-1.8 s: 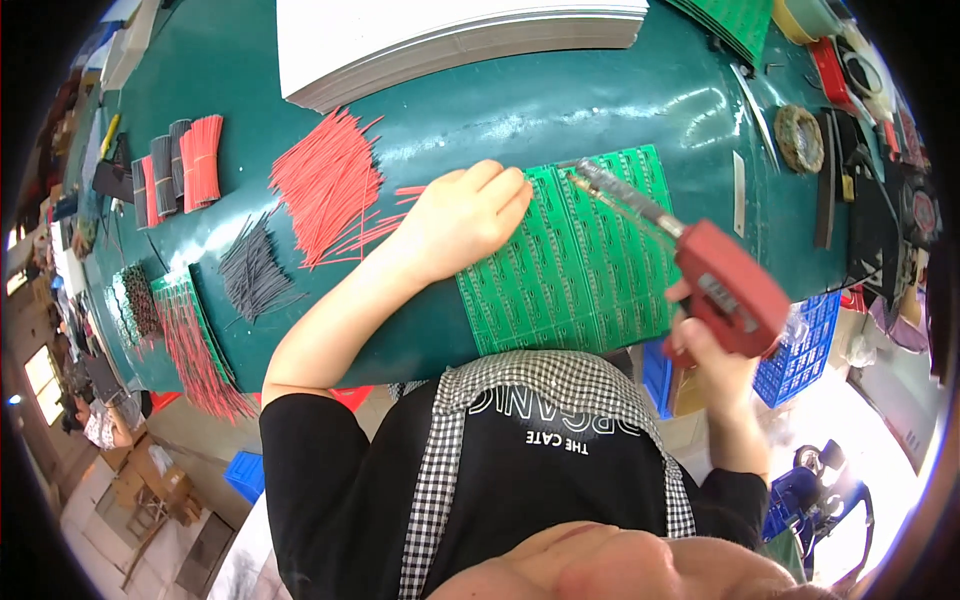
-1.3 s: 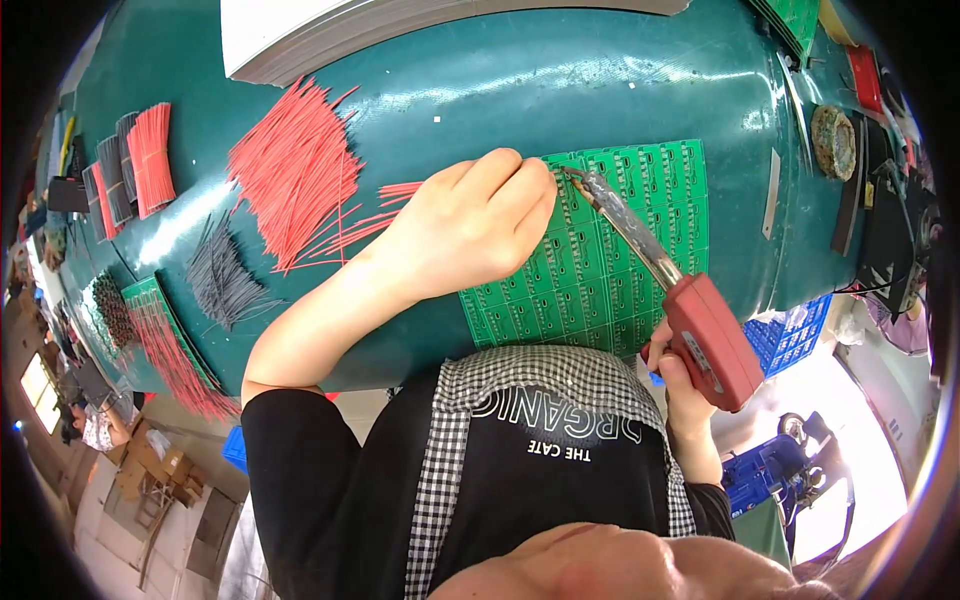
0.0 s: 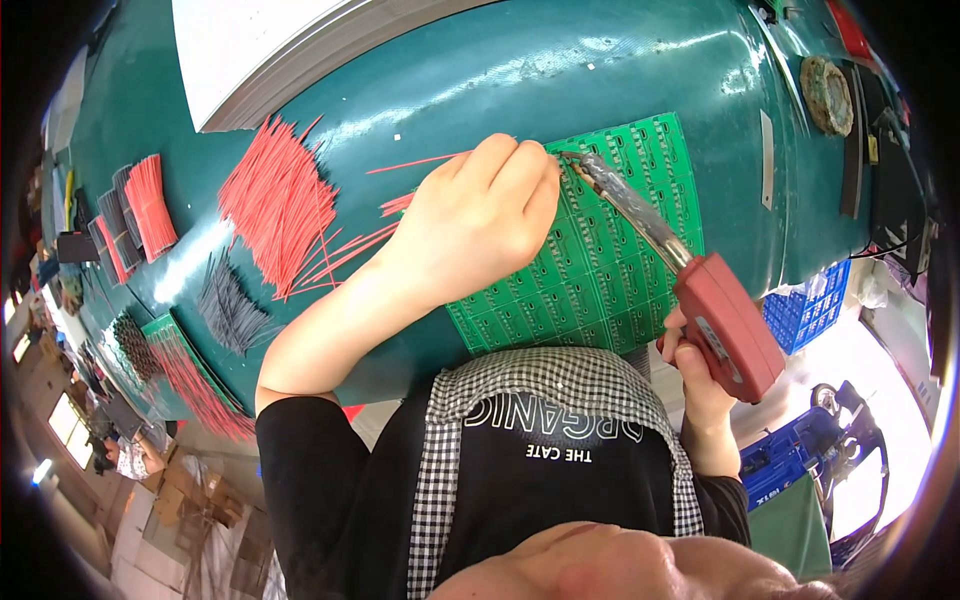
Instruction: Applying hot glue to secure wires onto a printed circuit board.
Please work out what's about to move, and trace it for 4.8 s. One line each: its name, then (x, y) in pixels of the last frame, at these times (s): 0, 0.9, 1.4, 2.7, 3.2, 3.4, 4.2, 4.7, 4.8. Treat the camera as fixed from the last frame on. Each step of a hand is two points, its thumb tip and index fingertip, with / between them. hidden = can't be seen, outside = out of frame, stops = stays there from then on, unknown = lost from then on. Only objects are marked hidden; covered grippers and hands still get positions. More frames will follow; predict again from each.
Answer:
red soldering gun: (725, 319) (717, 322) (727, 322) (732, 316) (746, 318) (745, 320) (735, 329) (717, 322) (716, 321)
small bunch of red wires: (399, 204) (392, 224) (390, 224) (496, 292) (524, 224) (527, 186) (525, 208) stops
left hand: (523, 189)/(543, 166) (520, 189)/(529, 172) (519, 191)/(528, 174) (531, 189)/(558, 163) (527, 173)/(533, 159) (518, 212)/(511, 202) (502, 202)/(523, 177) stops
right hand: (667, 354)/(695, 274) (662, 357)/(691, 277) (667, 357)/(695, 279) (674, 355)/(703, 273) (686, 352)/(713, 282) (697, 353)/(713, 280) (684, 366)/(698, 290) (669, 359)/(683, 290) (668, 357)/(680, 290)

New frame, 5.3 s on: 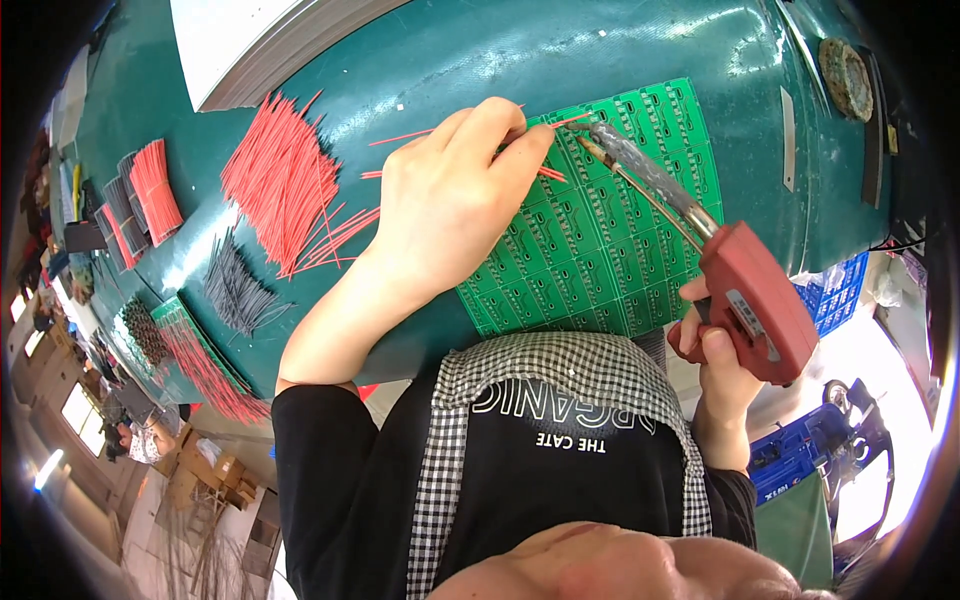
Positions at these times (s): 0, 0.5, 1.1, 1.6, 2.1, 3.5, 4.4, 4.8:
red soldering gun: (753, 294) (745, 295) (760, 276) (757, 278) (751, 272) (783, 293) (745, 283) (737, 276)
small bunch of red wires: (547, 172) (545, 175) (551, 181) (552, 184) hidden (499, 103) (501, 138) (509, 135)
right hand: (704, 334)/(717, 256) (691, 334)/(709, 258) (730, 316)/(728, 246) (725, 320)/(726, 246) (719, 312)/(720, 243) (752, 329)/(758, 256) (704, 330)/(710, 249) (700, 324)/(704, 246)

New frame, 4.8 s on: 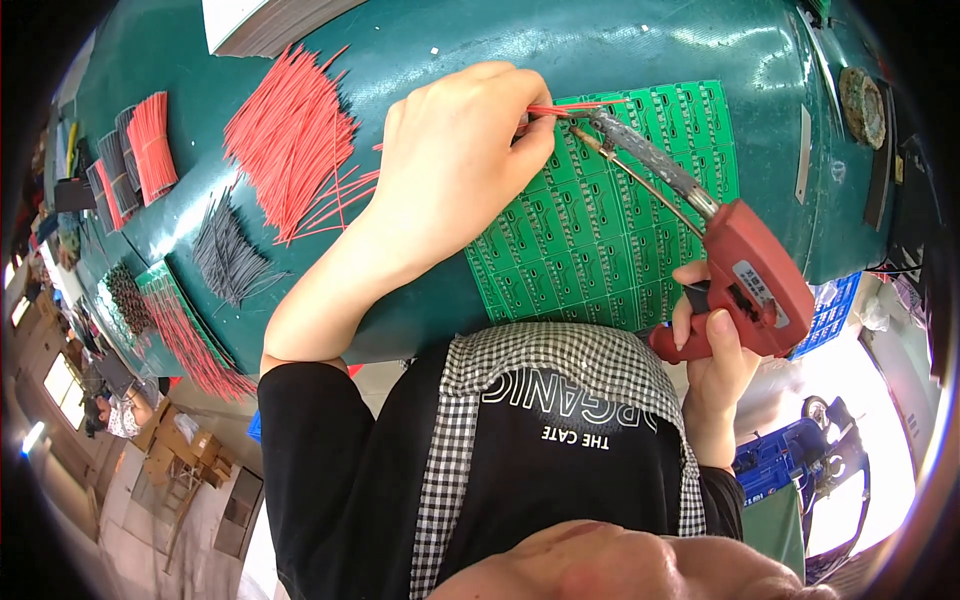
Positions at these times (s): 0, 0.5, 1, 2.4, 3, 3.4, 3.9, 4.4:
red soldering gun: (754, 271) (803, 310) (827, 302) (792, 250) (812, 249) (811, 246) (806, 244) (823, 243)
small bunch of red wires: (543, 109) (539, 98) (619, 105) hidden hidden hidden hidden hidden
left hand: (534, 123)/(527, 110) (532, 110)/(519, 97) (611, 107)/(602, 91) (592, 124)/(624, 92) (602, 116)/(619, 96) (616, 106)/(648, 90) (616, 110)/(646, 89) (623, 101)/(646, 86)
right hand: (720, 314)/(721, 240) (765, 345)/(779, 274) (787, 327)/(808, 261) (752, 280)/(763, 216) (782, 278)/(782, 207) (781, 278)/(775, 214) (777, 271)/(774, 206) (793, 274)/(792, 208)

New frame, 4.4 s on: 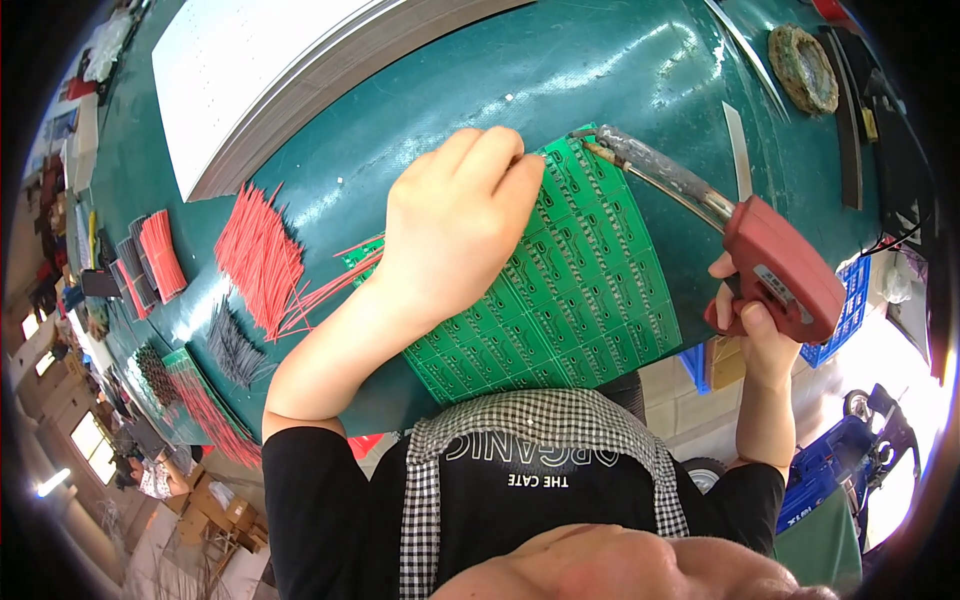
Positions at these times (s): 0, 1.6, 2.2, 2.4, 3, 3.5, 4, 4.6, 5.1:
red soldering gun: (780, 262) (889, 274) hidden hidden (879, 370) (873, 373) (848, 386) (516, 39) (549, 35)
green circuit board panel: (531, 277) (531, 277) (531, 277) (531, 277) (531, 277) (531, 277) (531, 277) (545, 262) (534, 272)
small bunch of black wires: hidden hidden hidden hidden hidden (229, 314) (225, 323) (335, 362) (401, 341)
left hand: (513, 182)/(530, 160) (541, 164)/(551, 150) (267, 258)/(255, 236) (255, 288)/(237, 272) (278, 233)/(270, 227) (236, 317)/(217, 303) (220, 326)/(216, 317) (327, 367)/(326, 354) (393, 350)/(398, 339)
right hand: (743, 311)/(739, 231) (865, 281)/(881, 243) unknown

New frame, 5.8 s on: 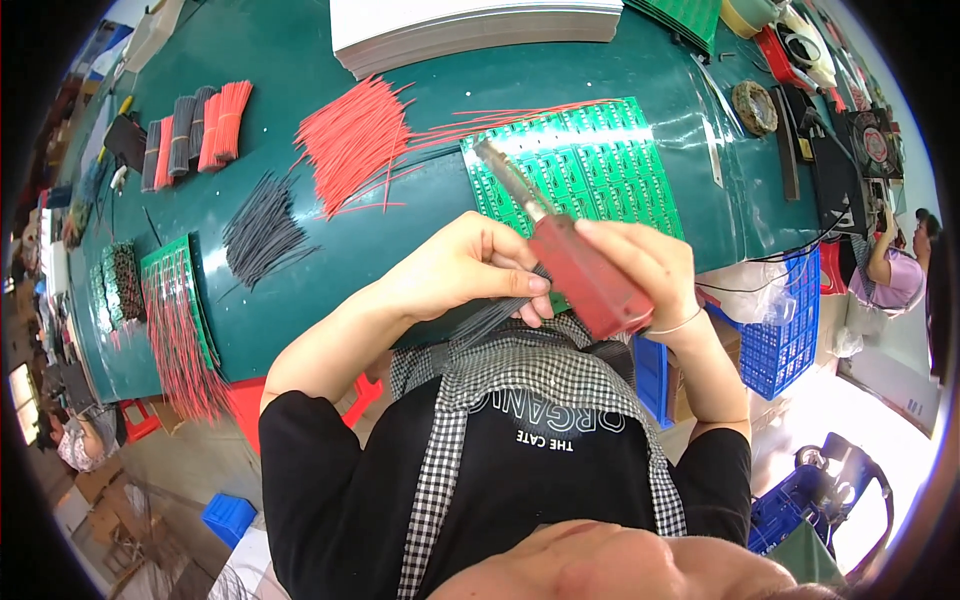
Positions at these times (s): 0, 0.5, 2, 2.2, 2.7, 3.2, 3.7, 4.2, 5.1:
red soldering gun: (588, 274) (614, 263) (646, 260) (645, 262) (645, 259) (664, 255) (658, 266) (666, 268) (669, 265)
small bunch of black wires: (495, 312) (487, 301) (468, 163) (470, 164) (469, 164) (424, 168) (376, 174) (377, 172) (398, 149)
left hand: (542, 282)/(550, 287) (543, 273)/(551, 279) (446, 192)/(464, 165) (448, 193)/(465, 167) (448, 191)/(463, 168) (458, 187)/(474, 162) (465, 185)/(485, 163) (466, 185)/(487, 163) (488, 176)/(502, 157)
right hand: (601, 269)/(592, 212) (609, 273)/(610, 215) (595, 301)/(610, 245) (593, 306)/(609, 245) (590, 301)/(607, 242) (611, 297)/(631, 241) (606, 303)/(624, 245) (615, 305)/(630, 244) (620, 303)/(638, 243)

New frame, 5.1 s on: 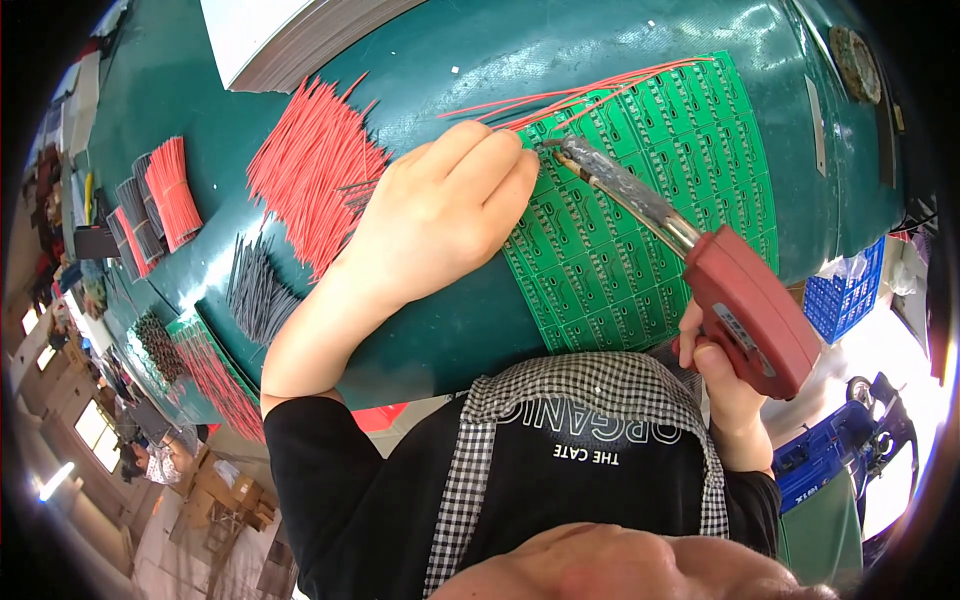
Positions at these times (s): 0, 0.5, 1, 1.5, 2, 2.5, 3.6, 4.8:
red soldering gun: (749, 304) (759, 309) (766, 302) (759, 302) (786, 302) (748, 287) (786, 275) (796, 275)
small bunch of black wires: (363, 190) (361, 189) (379, 179) (380, 171) (384, 167) (382, 170) (400, 165) (403, 162)
left hand: (502, 187)/(516, 159) (502, 188)/(516, 160) (527, 177)/(555, 143) (529, 175)/(555, 142) (529, 171)/(554, 138) (527, 165)/(553, 137) (550, 157)/(582, 125) (540, 156)/(568, 127)
right hand: (682, 357)/(712, 256) (693, 361)/(715, 268) (705, 350)/(728, 264) (693, 348)/(721, 263) (712, 357)/(742, 265) (686, 328)/(721, 241) (726, 315)/(752, 250) (744, 318)/(759, 245)

